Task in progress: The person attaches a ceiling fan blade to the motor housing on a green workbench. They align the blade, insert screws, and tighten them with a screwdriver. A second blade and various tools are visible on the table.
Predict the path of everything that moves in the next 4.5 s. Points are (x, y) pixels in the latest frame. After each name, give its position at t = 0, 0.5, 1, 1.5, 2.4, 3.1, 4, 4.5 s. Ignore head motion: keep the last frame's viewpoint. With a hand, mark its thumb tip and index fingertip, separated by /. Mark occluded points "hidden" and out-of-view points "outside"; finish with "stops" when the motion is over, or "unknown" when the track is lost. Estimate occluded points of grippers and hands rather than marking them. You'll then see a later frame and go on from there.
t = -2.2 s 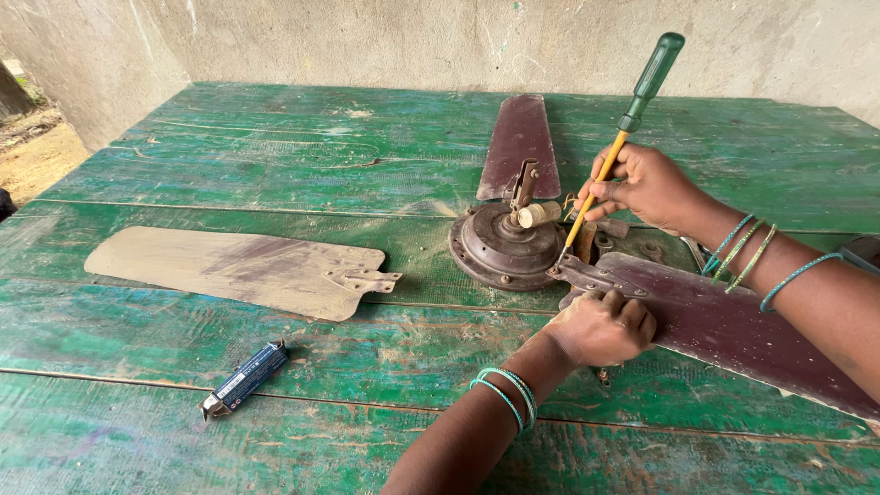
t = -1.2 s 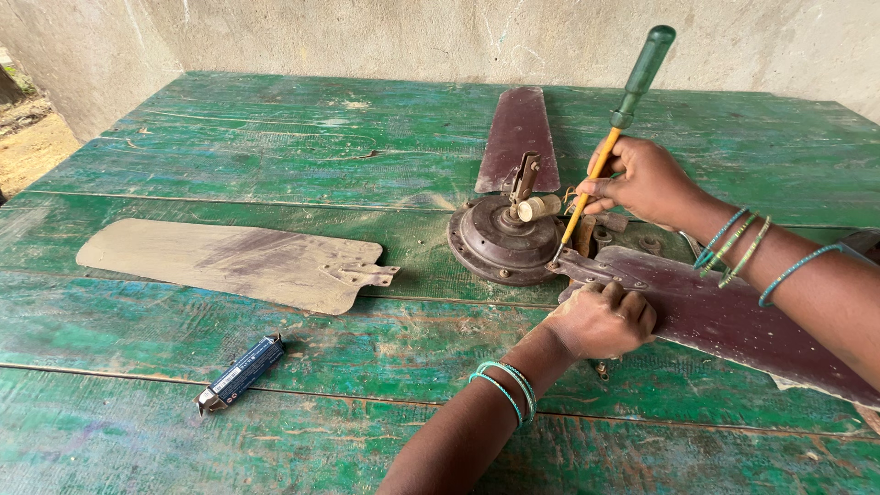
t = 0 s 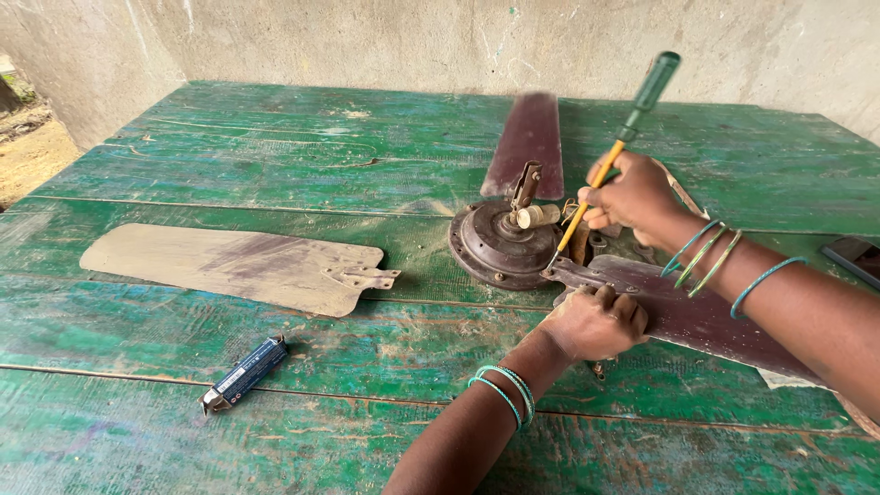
green-handled yellow screwdriver: (616, 148) (590, 159) (607, 159) (596, 150) (572, 155) (581, 155) (632, 152) (587, 172)
maroon fan blade: (701, 316) (727, 320) (723, 320) (700, 324) (686, 312) (675, 308) (688, 305) (694, 304)
right hand: (588, 193)/(593, 181) (581, 161)/(576, 154) (633, 11)/(624, 73) outside/(620, 53) (576, 24)/(587, 83) (592, 33)/(588, 78) (715, 21)/(679, 70) (593, 66)/(634, 111)

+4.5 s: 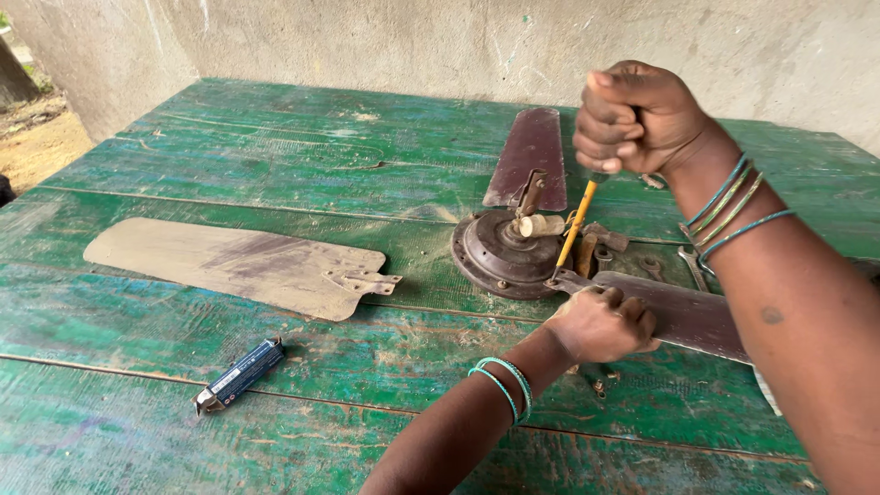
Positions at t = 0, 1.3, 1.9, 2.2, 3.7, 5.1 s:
green-handled yellow screwdriver: (593, 183) (577, 187) (587, 186) (596, 184) (595, 166) (606, 163)
maroon fan blade: (698, 320) (679, 324) (687, 353) (687, 343) (662, 340) (662, 340)
left hand: (656, 341)/(631, 319) (655, 351)/(638, 329) (645, 368)/(633, 343) (648, 365)/(634, 339) (507, 225)/(443, 209) (577, 293)/(501, 216)
right hand: (602, 76)/(642, 122) (579, 71)/(590, 125) (594, 74)/(609, 122) (620, 68)/(633, 125) (615, 38)/(606, 93) (642, 39)/(628, 101)

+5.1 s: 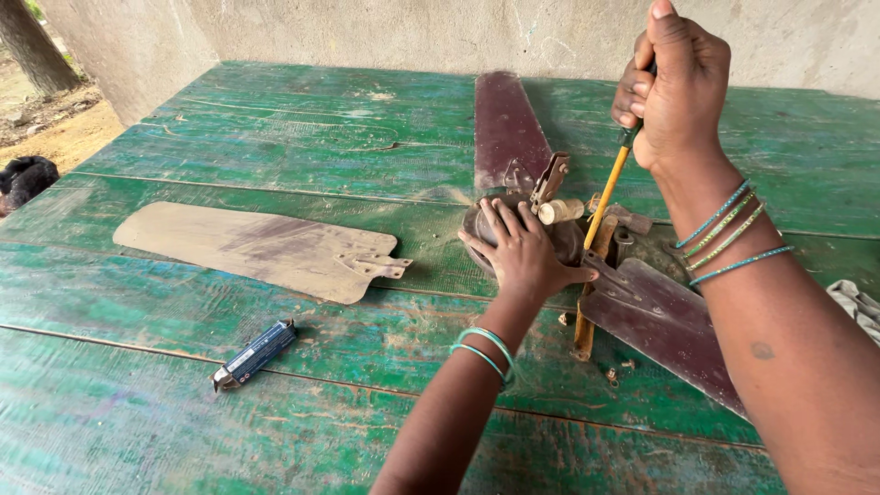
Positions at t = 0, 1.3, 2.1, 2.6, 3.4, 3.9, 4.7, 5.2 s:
green-handled yellow screwdriver: (626, 146) (718, 241) stops
maroon fan blade: (675, 329) (675, 329) (761, 383) (765, 358) (798, 357) (806, 357) (792, 339) (793, 307)
left hand: (595, 283)/(517, 202) (564, 239)/(506, 209) (568, 242)/(511, 209) (569, 255)/(512, 206) (561, 267)/(515, 205) (576, 267)/(514, 206) (577, 262)/(510, 206) (562, 290)/(498, 213)
right hand: (669, 6)/(653, 77) (633, 260)/(637, 259) (631, 358)/(638, 262) (661, 330)/(642, 287) (664, 333)/(641, 286) (664, 353)/(636, 284) (652, 325)/(612, 274) (635, 303)/(618, 266)

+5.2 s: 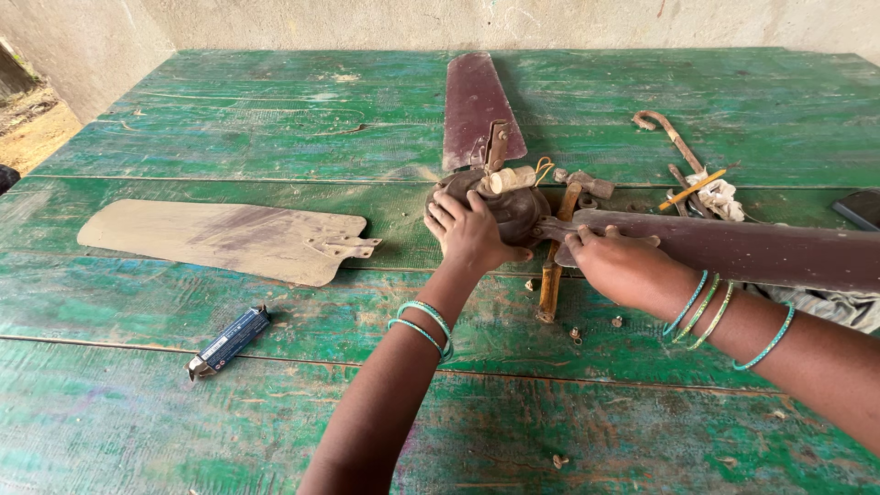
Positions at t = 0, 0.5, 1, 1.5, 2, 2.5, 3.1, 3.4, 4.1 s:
maroon fan blade: (729, 253) (752, 289) (733, 310) (663, 338) (638, 324) (654, 355) (656, 350) (651, 346) (672, 335)
left hand: (528, 259)/(462, 189) (512, 271)/(467, 187) (533, 248)/(460, 188) (520, 250)/(467, 184) (526, 248)/(462, 183) (525, 248)/(461, 182) (528, 245)/(464, 180) stops
right hand: (594, 264)/(578, 231) (586, 275)/(572, 239) (585, 289)/(569, 252) (548, 310)/(542, 270) (551, 308)/(541, 266) (554, 358)/(545, 247) (553, 241)/(565, 239) (561, 244)/(593, 250) (558, 243)/(588, 247)

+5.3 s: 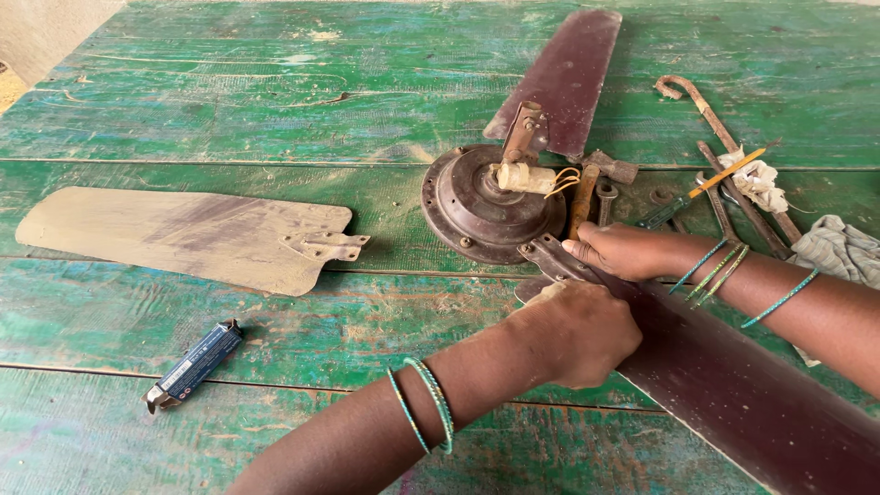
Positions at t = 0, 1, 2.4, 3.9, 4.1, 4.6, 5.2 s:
left hand: (598, 353)/(596, 354) (589, 356)/(588, 350) (591, 354)/(591, 345) (581, 351)/(579, 342) (581, 351)/(583, 339) (586, 352)/(585, 338) (591, 351)/(590, 342)
right hand: (568, 249)/(594, 254) (527, 248)/(529, 249) (528, 248)/(524, 247) (526, 250)/(529, 251) (516, 252)/(530, 251) (528, 252)/(530, 252) (530, 258)/(523, 245)

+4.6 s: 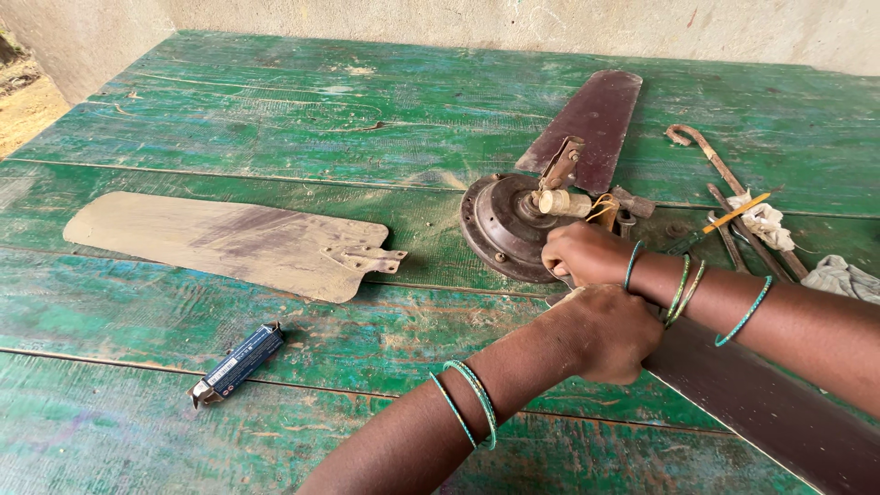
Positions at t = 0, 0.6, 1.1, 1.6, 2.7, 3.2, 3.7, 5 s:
maroon fan blade: (743, 391) (734, 384) (727, 380) (713, 365) stops
right hand: (557, 267)/(559, 267) (561, 272)/(554, 260) (555, 269)/(561, 263) (597, 260)/(589, 251) (581, 255)/(571, 254) (576, 261)/(579, 258) stops

